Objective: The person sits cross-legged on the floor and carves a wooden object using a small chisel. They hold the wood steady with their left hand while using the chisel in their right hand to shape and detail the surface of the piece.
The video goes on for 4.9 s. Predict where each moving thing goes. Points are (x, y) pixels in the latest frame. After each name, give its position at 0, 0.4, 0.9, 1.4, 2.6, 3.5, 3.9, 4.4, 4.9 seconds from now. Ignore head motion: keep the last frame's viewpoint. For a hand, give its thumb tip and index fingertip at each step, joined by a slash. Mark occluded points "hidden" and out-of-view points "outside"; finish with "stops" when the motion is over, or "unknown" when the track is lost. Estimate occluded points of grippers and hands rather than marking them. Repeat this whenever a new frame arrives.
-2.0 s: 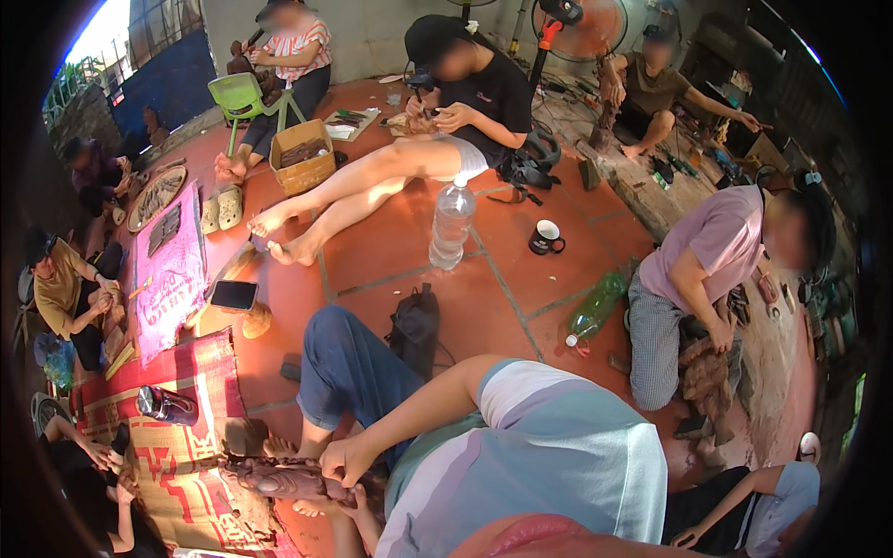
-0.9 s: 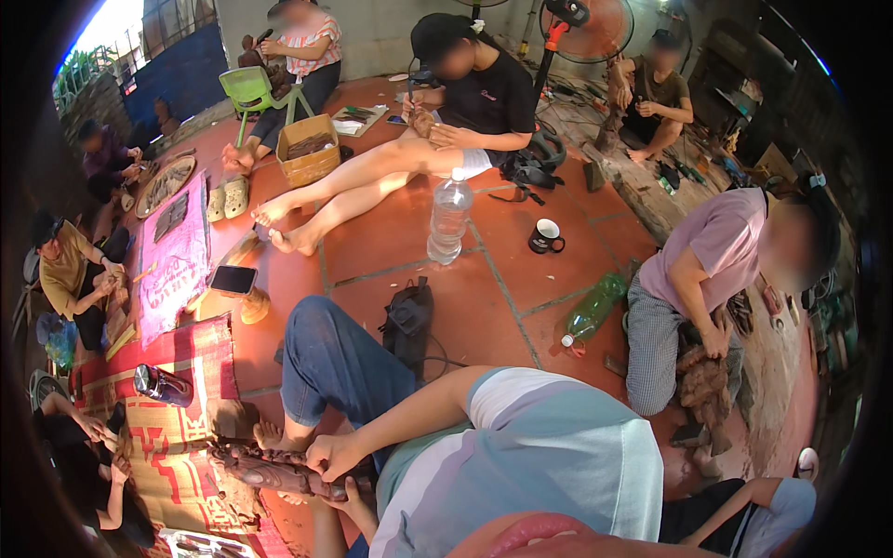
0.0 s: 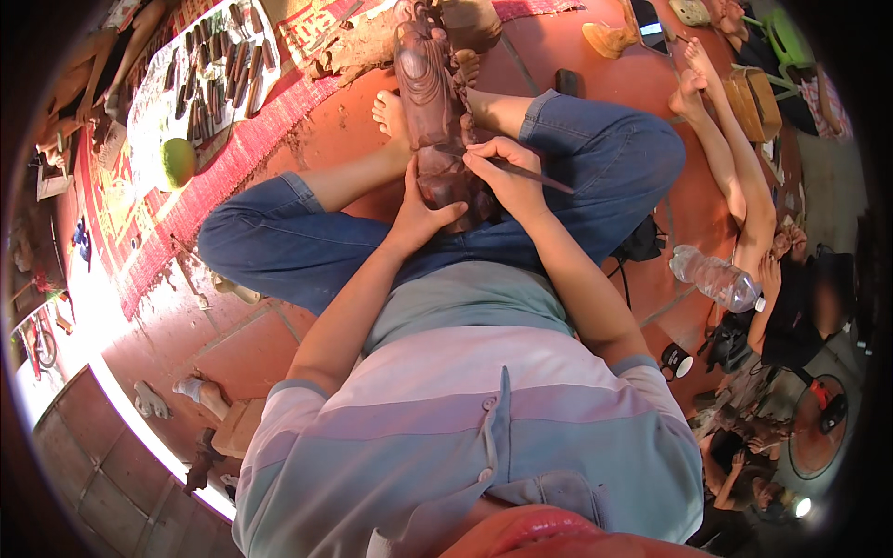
thin flat metal chisel: (519, 170) (521, 172) (519, 175) (531, 177) (525, 159) (526, 180) (530, 167) (524, 177) (522, 191)

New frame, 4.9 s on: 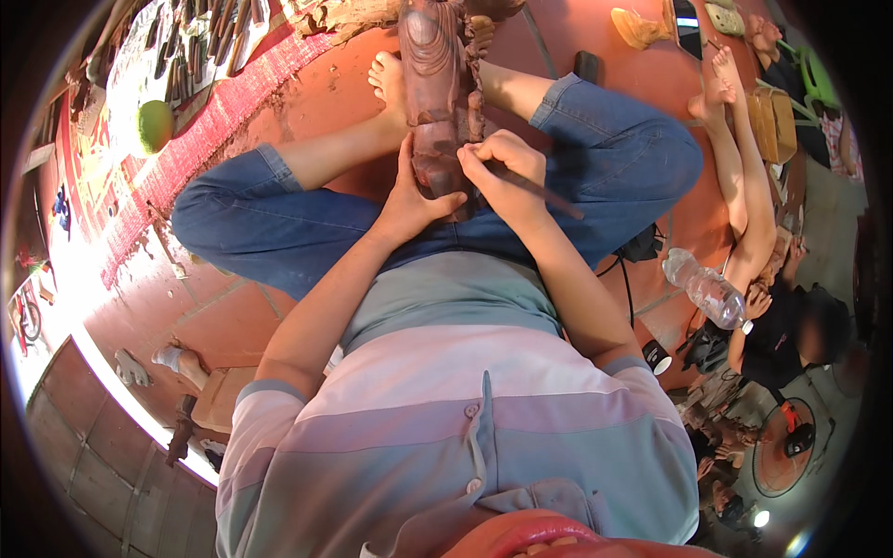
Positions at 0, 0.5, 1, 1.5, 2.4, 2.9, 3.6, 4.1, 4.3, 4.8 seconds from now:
thin flat metal chisel: (529, 186) (527, 189) (520, 176) (530, 166) (525, 185) (535, 171) (535, 173) (525, 186) (518, 176) (532, 151)

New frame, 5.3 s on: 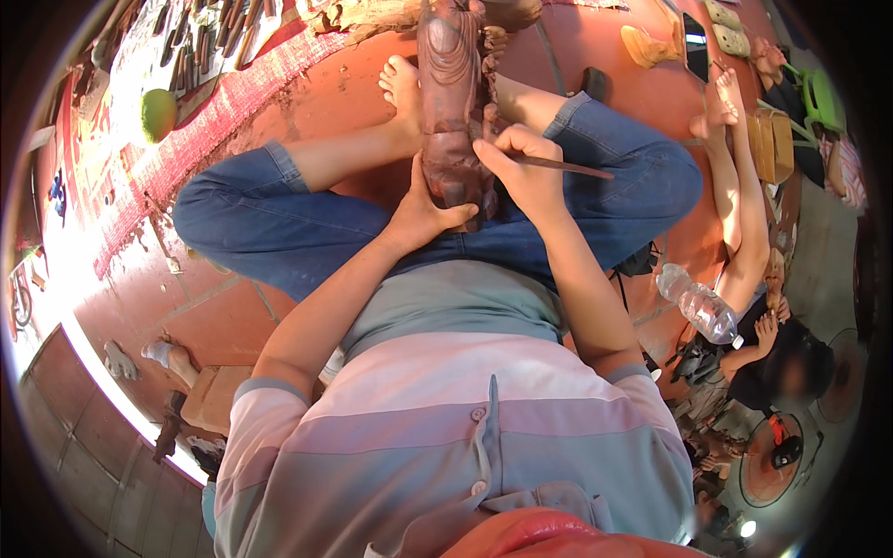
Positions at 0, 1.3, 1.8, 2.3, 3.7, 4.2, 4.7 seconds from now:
thin flat metal chisel: (548, 163) (547, 183) (524, 206) (503, 216) (524, 194) (523, 188) (540, 180)
right hand: (480, 152)/(493, 161) (478, 158)/(492, 164) (468, 162)/(482, 167) (460, 168)/(473, 172) (470, 163)/(481, 164) stops

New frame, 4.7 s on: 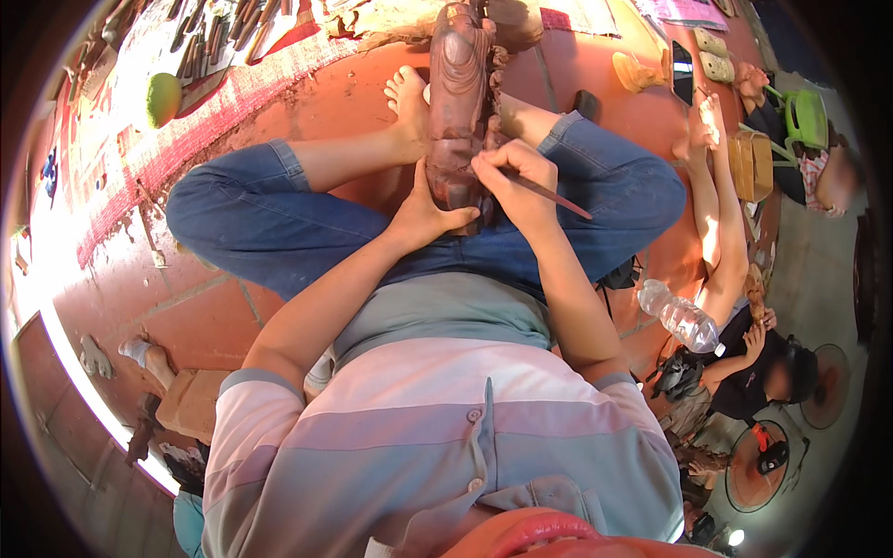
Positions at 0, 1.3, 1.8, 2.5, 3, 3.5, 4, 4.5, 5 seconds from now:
thin flat metal chisel: (537, 188) (506, 222) (505, 218) (514, 205) (527, 187) (534, 204) (526, 206) (530, 200) (533, 178)
right hand: (477, 167)/(486, 168) (468, 184)/(477, 183) (468, 181)/(476, 180) (474, 176)/(483, 173) (475, 167)/(483, 165) (483, 176)/(490, 174) (486, 175)/(492, 179) (479, 170)/(487, 172) (480, 166)/(486, 167)

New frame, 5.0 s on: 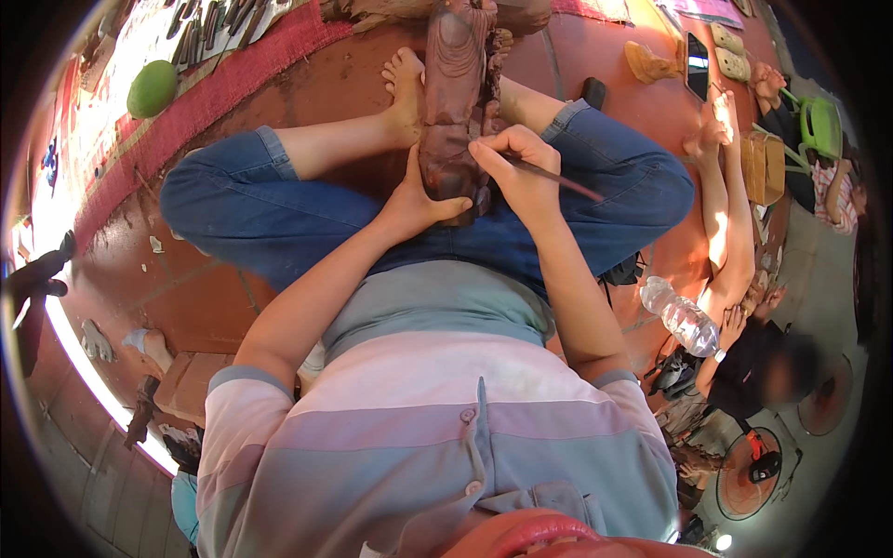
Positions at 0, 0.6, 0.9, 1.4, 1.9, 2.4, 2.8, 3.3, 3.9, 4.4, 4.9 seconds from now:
thin flat metal chisel: (532, 167) (538, 185) (535, 192) (535, 198) (516, 203) (505, 214) (512, 192) (502, 181) (502, 197) (538, 191) (518, 211)
right hand: (475, 153)/(483, 154) (481, 157)/(489, 158) (479, 163)/(487, 164) (476, 164)/(485, 163) (468, 166)/(476, 164) (470, 168)/(477, 167) (471, 161)/(478, 157) (471, 158)/(478, 153) (462, 163)/(472, 164) (494, 157)/(498, 156) (474, 176)/(480, 163)

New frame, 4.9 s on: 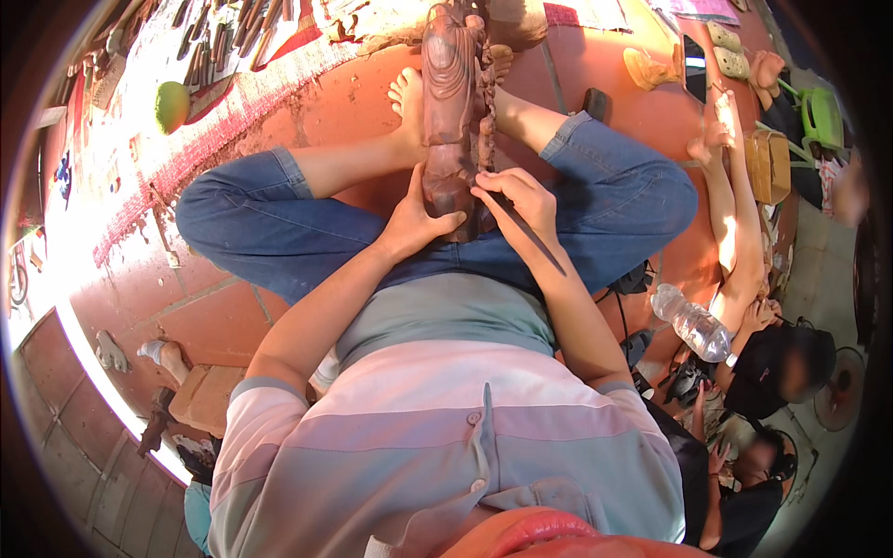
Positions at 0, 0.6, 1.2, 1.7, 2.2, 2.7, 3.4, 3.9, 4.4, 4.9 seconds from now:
thin flat metal chisel: (523, 226) (513, 239) (511, 234) (511, 236) (524, 208) (519, 228) (522, 204) (518, 238) (522, 218) (529, 212)

